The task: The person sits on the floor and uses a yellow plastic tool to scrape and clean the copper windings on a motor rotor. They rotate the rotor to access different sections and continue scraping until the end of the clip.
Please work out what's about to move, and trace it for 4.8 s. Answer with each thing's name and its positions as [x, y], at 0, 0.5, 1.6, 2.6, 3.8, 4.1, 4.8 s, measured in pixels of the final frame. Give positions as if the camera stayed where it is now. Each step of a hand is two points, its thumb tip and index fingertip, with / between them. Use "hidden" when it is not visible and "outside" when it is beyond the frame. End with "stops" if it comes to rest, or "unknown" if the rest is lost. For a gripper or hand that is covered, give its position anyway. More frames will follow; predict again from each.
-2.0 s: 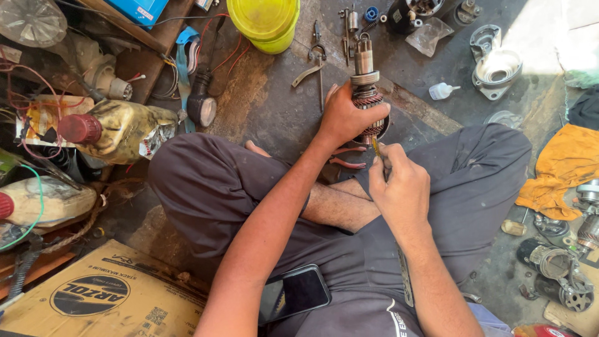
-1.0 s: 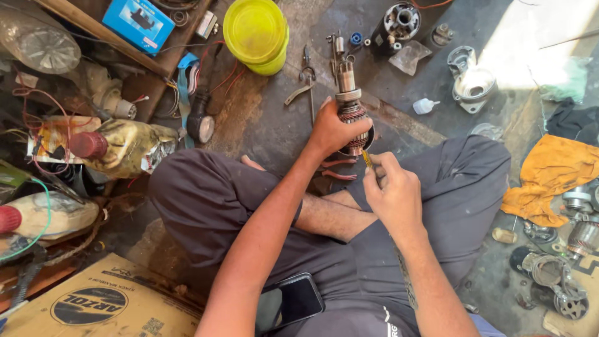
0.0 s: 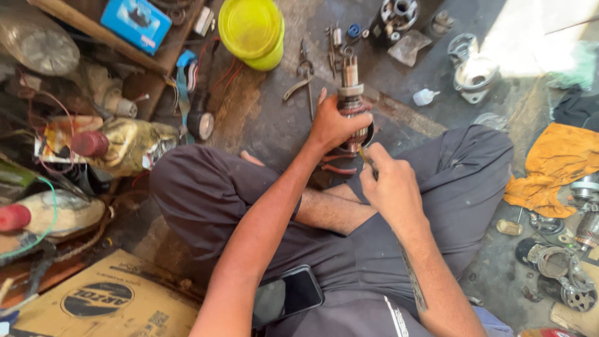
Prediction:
hacksaw blade with yellow tip: [395, 229] [407, 258] [394, 225] [399, 227] [395, 227] [395, 229] [411, 238]
right hand: [365, 166]/[368, 159] [380, 197]/[383, 189] [370, 164]/[372, 149] [376, 171]/[378, 154] [373, 169]/[374, 157] [373, 172]/[374, 158] [397, 180]/[405, 165]

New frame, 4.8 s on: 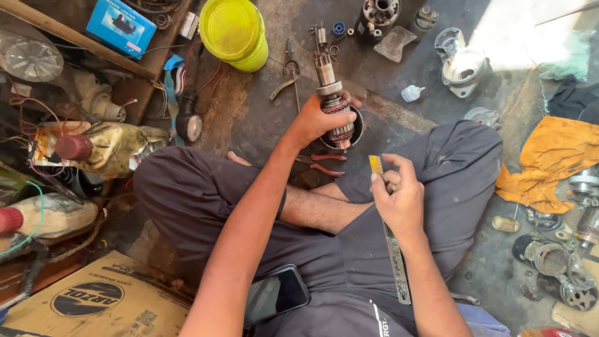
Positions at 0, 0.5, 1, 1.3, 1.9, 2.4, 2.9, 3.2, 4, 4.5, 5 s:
hacksaw blade with yellow tip: [390, 231] [380, 218] [380, 218] [382, 200] [365, 192] [385, 213] [365, 225] [360, 225] [372, 240] [368, 221] [361, 222]
right hand: [377, 174]/[384, 158] [356, 161]/[357, 144] [354, 160]/[355, 143] [360, 150]/[372, 131] [331, 139]/[361, 132] [383, 158]/[385, 164] [346, 163]/[353, 163] [345, 160]/[350, 159] [357, 177]/[362, 177] [348, 160]/[354, 160] [349, 166]/[353, 165]

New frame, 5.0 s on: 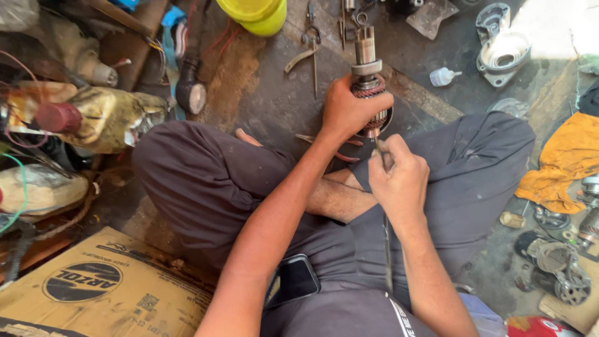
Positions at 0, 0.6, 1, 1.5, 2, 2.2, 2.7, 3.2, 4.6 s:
motor rotor with copper windings: [369, 87] [370, 88] [369, 90] [370, 90] [366, 72] [365, 86] [367, 92] [368, 92] [375, 95]
hacksaw blade with yellow tip: [385, 217] [403, 216] [400, 216] [401, 217] [404, 232] [410, 221] [400, 215] [402, 218] [406, 216]
left hand: [386, 95]/[376, 85] [388, 100]/[377, 87] [388, 103]/[377, 88] [388, 101]/[377, 88] [381, 92]/[371, 82] [388, 100]/[381, 83] [387, 108]/[381, 88] [389, 106]/[381, 91] [392, 113]/[391, 94]
right hand: [376, 155]/[381, 155] [382, 148]/[387, 151] [380, 149]/[385, 151] [380, 149]/[385, 156] [386, 180]/[386, 181] [395, 155]/[397, 152] [382, 149]/[386, 148] [383, 151]/[389, 156] [386, 151]/[391, 152]

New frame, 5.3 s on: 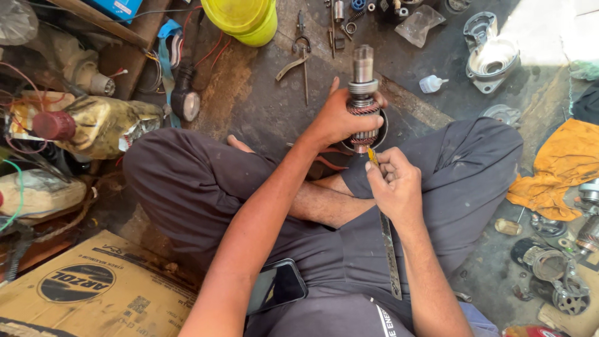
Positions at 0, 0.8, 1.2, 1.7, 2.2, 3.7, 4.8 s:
hacksaw blade with yellow tip: [386, 224] [396, 221] [386, 209] [392, 212] [393, 234] [394, 228] [401, 226]
right hand: [368, 163]/[374, 166] [368, 162]/[391, 143] [357, 138]/[379, 130] [383, 144]/[404, 132] [382, 167]/[380, 168] [374, 165]/[378, 168] [379, 158]/[384, 151]

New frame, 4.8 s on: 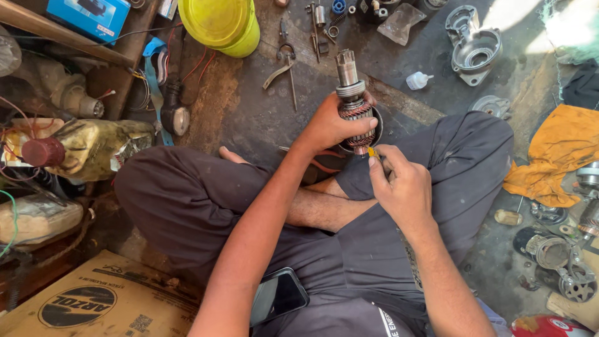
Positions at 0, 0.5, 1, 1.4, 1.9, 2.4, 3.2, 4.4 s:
motor rotor with copper windings: [355, 107] [355, 108] [351, 102] [358, 103] [359, 106] [360, 106] [359, 99] [224, 109]
hacksaw blade with yellow tip: [400, 227] [403, 228] [401, 261] [407, 226] [404, 224] [409, 249] hidden hidden
left hand: [373, 125]/[368, 104] [375, 125]/[369, 103] [377, 116]/[372, 99] [374, 125]/[373, 103] [377, 125]/[377, 102] [379, 121]/[376, 101] [340, 83]/[338, 58] [246, 124]/[215, 42]
right hand: [373, 158]/[377, 152] [373, 159]/[378, 155] [375, 185]/[378, 182] [393, 161]/[397, 158] [377, 157]/[381, 155] [368, 181]/[371, 177] [365, 146]/[404, 114] [298, 165]/[282, 159]

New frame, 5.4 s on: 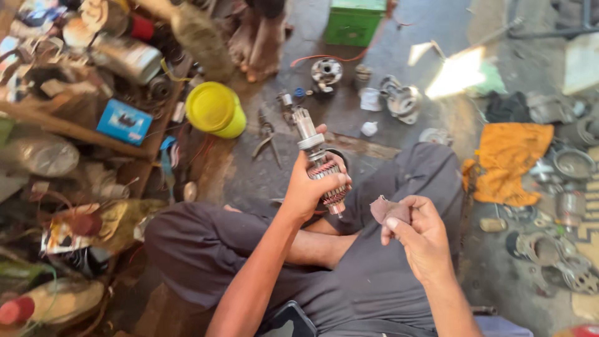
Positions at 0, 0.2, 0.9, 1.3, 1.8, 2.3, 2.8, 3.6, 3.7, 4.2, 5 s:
motor rotor with copper windings: [320, 165] [382, 157] [485, 143] [463, 137] [455, 136] [464, 138] [467, 143] [467, 156] [464, 158] [470, 165] [472, 167]
piece of brown sandpaper: [389, 212] [449, 212] [529, 218] [497, 193] [489, 191] [490, 191] [493, 192] [488, 206] [485, 212] [492, 219] [493, 222]
left hand: [342, 179]/[320, 128] [409, 173]/[391, 119] [518, 160]/[496, 103] [494, 157]/[477, 100] [489, 146]/[465, 108] [497, 143]/[472, 119] [494, 152]/[468, 131] [499, 162]/[472, 143] [499, 165]/[470, 142] [498, 173]/[468, 150] [501, 179]/[474, 146]
right hand: [394, 222]/[401, 210] [440, 215]/[448, 205] [514, 221]/[523, 210] [504, 195]/[508, 177] [488, 192]/[498, 186] [489, 199]/[496, 192] [473, 199]/[494, 184] [475, 208]/[486, 209] [484, 205]/[494, 210] [502, 202]/[506, 203] [500, 207]/[505, 212]

